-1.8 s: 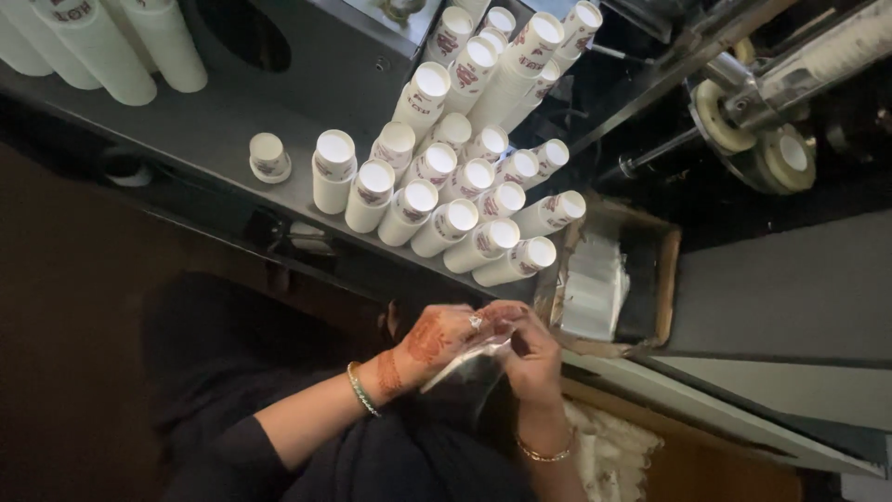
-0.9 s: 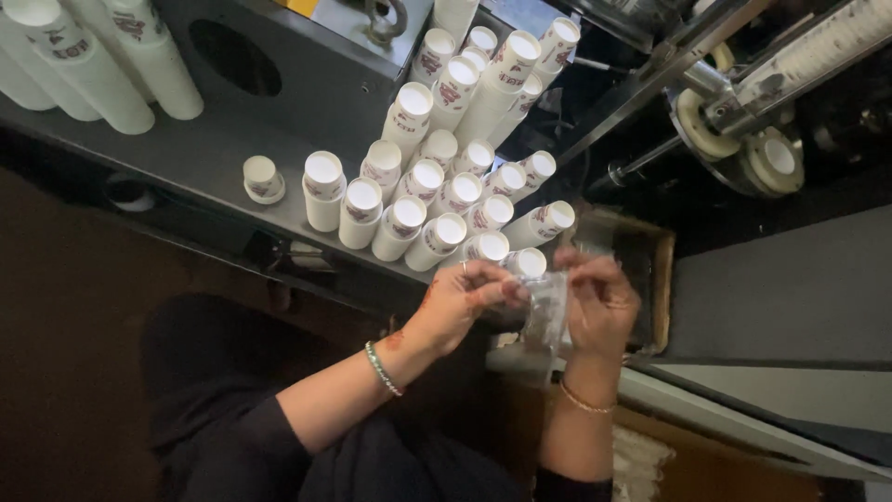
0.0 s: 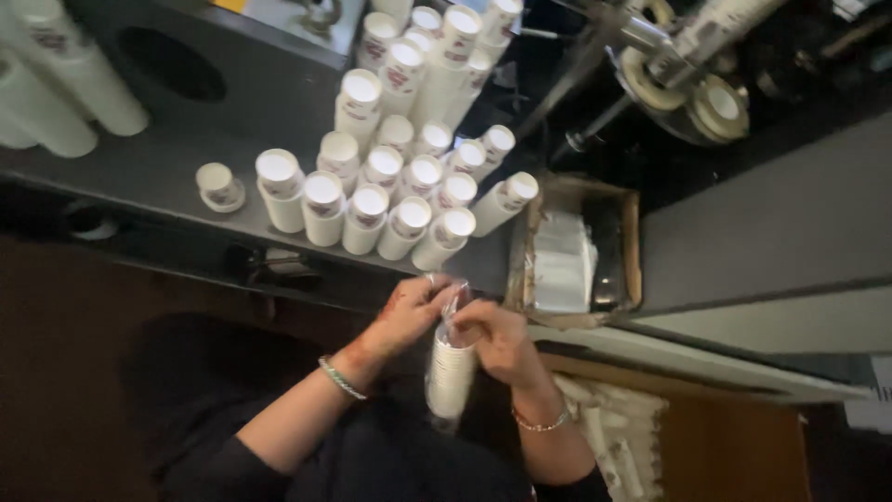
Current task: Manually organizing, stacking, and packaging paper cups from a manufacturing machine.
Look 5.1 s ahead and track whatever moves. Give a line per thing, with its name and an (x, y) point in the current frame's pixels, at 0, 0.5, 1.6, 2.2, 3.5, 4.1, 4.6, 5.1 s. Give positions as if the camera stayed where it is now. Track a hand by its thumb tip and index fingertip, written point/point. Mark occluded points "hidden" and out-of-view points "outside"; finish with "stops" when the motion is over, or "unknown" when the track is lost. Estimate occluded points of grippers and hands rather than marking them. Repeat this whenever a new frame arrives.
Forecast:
stack of white paper cups: (452, 374) (502, 364) hidden hidden hidden hidden hidden hidden
stack of white paper cups: (443, 238) (443, 238) (443, 238) (443, 238) (443, 238) (443, 238) (434, 338) (497, 377)
clear plastic sleeve: (452, 365) (500, 365) hidden hidden hidden hidden hidden hidden
clear plastic sleeve: hidden hidden (526, 310) (494, 339) (457, 321) (475, 287) (440, 341) (482, 377)
left hand: (453, 294)/(459, 288) (482, 347)/(482, 335) (462, 286)/(460, 285) (454, 301)/(458, 284) (454, 349)/(447, 344) (425, 261)/(428, 261) (420, 285)/(420, 280) (474, 357)/(470, 330)
right hand: (466, 320)/(463, 314) (515, 369)/(531, 360) (565, 307)/(558, 300) (461, 309)/(460, 296) (456, 298)/(456, 299) (465, 238)/(464, 235) (455, 277)/(455, 271) (501, 302)/(503, 303)

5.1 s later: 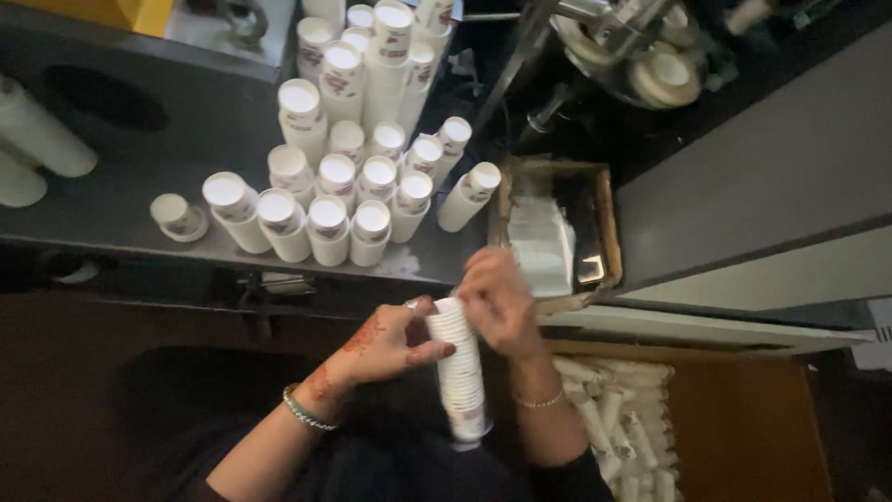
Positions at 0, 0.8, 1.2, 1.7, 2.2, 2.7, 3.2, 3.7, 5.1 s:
stack of white paper cups: (408, 206) (408, 206) (408, 206) (408, 206) (408, 206) (408, 206) (408, 206) (408, 206) (443, 345)
clear plastic sleeve: hidden (529, 234) (518, 286) (416, 326) (411, 375) (417, 331) (430, 357) (436, 272) (442, 344)
left hand: (450, 350)/(445, 324) (507, 374)/(514, 367) (457, 266)/(462, 262) (409, 296)/(401, 308) (405, 333)/(410, 327) (402, 311)/(405, 294) (422, 346)/(415, 342) (399, 248)/(405, 242) (462, 343)/(448, 319)
right hand: (468, 293)/(471, 293) (526, 231)/(520, 221) (548, 299)/(536, 282) (447, 231)/(445, 226) (425, 268)/(429, 247) (426, 323)/(431, 325) (420, 308)/(423, 310) (444, 211)/(441, 210) (504, 286)/(492, 291)

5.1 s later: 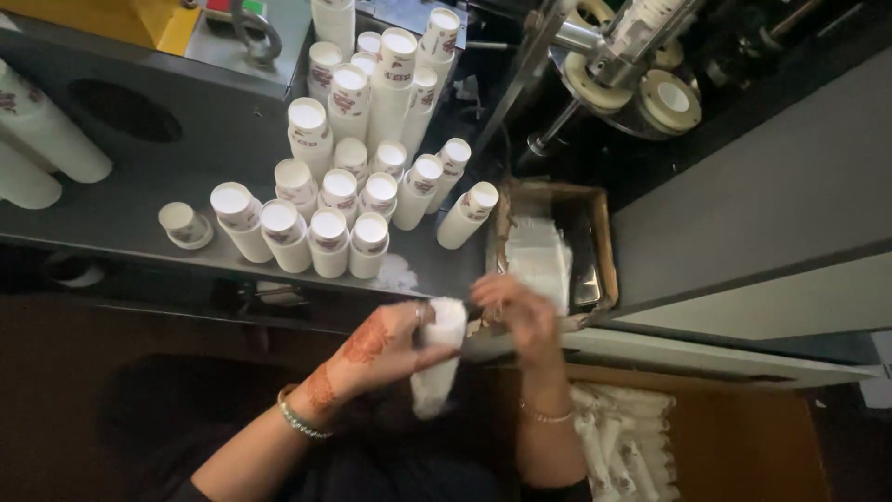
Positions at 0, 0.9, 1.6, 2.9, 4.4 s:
stack of white paper cups: (467, 216) (467, 216) (462, 220) (407, 257) (395, 401)
clear plastic sleeve: hidden (505, 279) (446, 404) (435, 362) (400, 394)
left hand: (457, 356)/(443, 331) (443, 295)/(440, 305) (432, 339)/(421, 347) (426, 349)/(422, 341) (418, 322)/(426, 309)
right hand: (500, 301)/(488, 305) (524, 282)/(521, 272) (472, 217)/(485, 202) (424, 305)/(427, 307) (445, 312)/(443, 309)

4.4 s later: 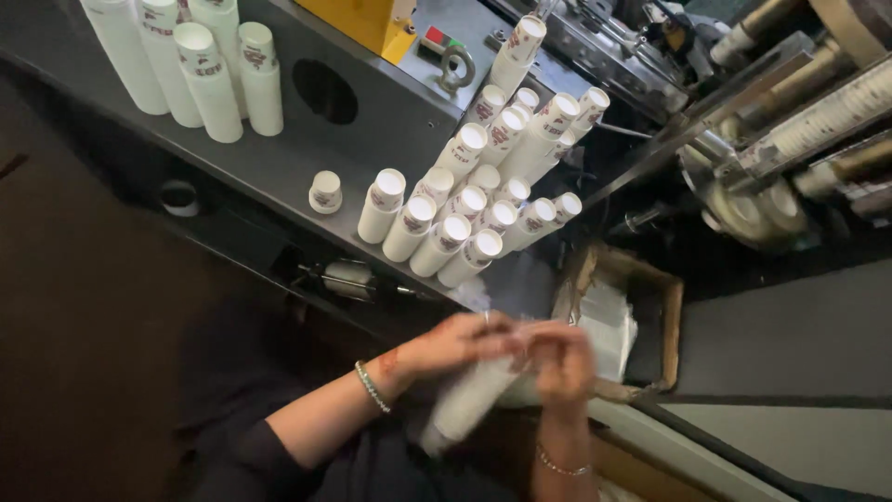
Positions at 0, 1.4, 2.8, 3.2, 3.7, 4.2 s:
right hand: (535, 335)/(534, 331) (449, 347)/(455, 340) (392, 364)/(386, 358) (388, 369)/(385, 362) (471, 364)/(469, 359) (600, 283)/(608, 278)

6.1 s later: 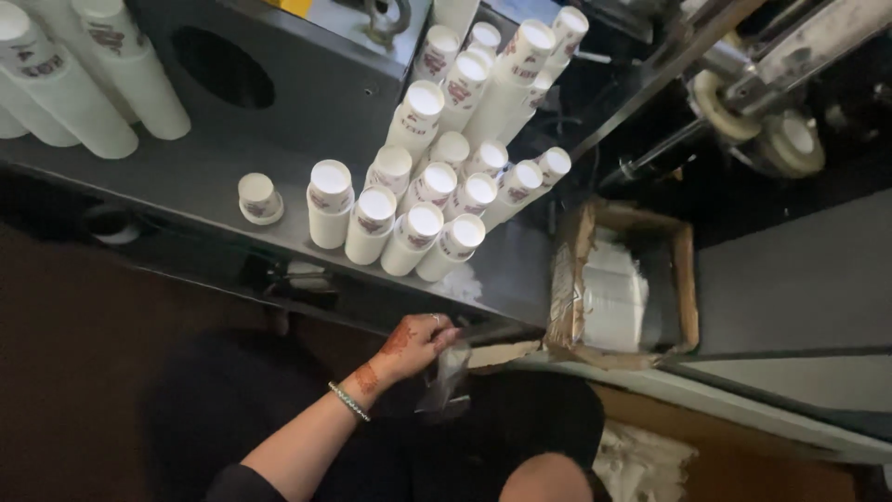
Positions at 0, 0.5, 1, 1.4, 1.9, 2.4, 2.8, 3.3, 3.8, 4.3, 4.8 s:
stack of white paper cups: (511, 194) (511, 194) (511, 194) (516, 185) (503, 237) (489, 262) (489, 262) (489, 262) (489, 262) (489, 262) (463, 424)
clear plastic sleeve: (447, 379) (451, 366) (453, 374) (462, 372) (457, 372) (461, 375) (456, 371) (537, 385) (550, 397) (518, 281) (463, 415)
left hand: (458, 332)/(452, 333) (457, 329)/(451, 329) (460, 339)/(455, 338) (464, 334)/(458, 334) (465, 343)/(457, 340) (474, 350)/(470, 346) (457, 322)/(456, 336) (478, 359)/(488, 336) (492, 395)/(484, 386) (463, 277)/(466, 274) (475, 307)/(477, 298)

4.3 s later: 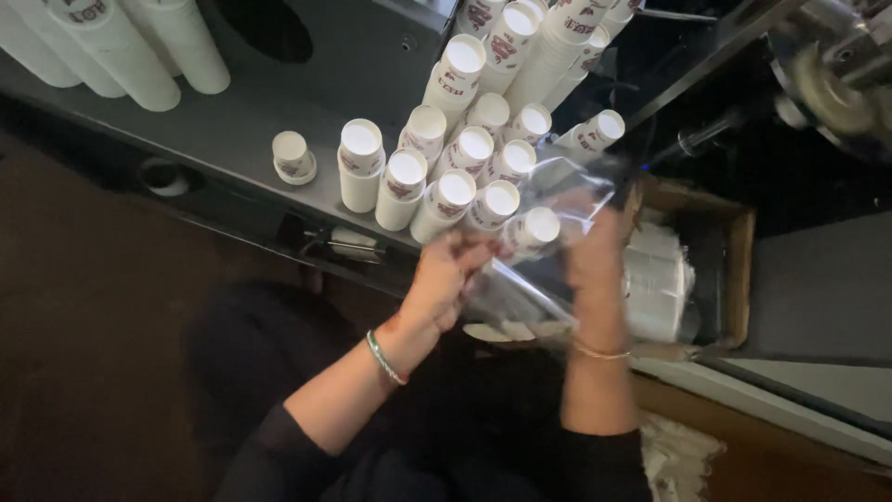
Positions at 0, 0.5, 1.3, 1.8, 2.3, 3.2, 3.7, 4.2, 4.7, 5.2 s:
stack of white paper cups: (524, 236) (476, 395) (675, 418) hidden hidden hidden hidden hidden hidden hidden
stack of white paper cups: (583, 145) (583, 145) (583, 145) (583, 145) (569, 151) (503, 247) (503, 247) (503, 247) (486, 335) (545, 381)
clear plastic sleeve: (544, 258) (477, 387) (677, 417) hidden hidden hidden hidden hidden hidden hidden
clear plastic sleeve: hidden hidden (514, 378) (487, 338) (461, 365) (478, 392) (518, 392) (575, 286) (489, 348) (550, 365)
left hand: (486, 250)/(490, 247) (497, 280)/(499, 271) (511, 314)/(511, 314) (469, 294)/(477, 311) (488, 317)/(474, 319) (496, 349)/(511, 320) (516, 378)/(504, 375) (524, 252)/(529, 249) (475, 281)/(475, 275) (568, 376)/(577, 305)
right hand: (555, 228)/(555, 201) (506, 321)/(508, 317) (697, 381)/(703, 380) (518, 353)/(517, 360) (593, 142)/(613, 126) (510, 357)/(514, 354) (521, 342)/(526, 345) (565, 211)/(565, 212) (510, 280)/(513, 275) (620, 278)/(633, 278)

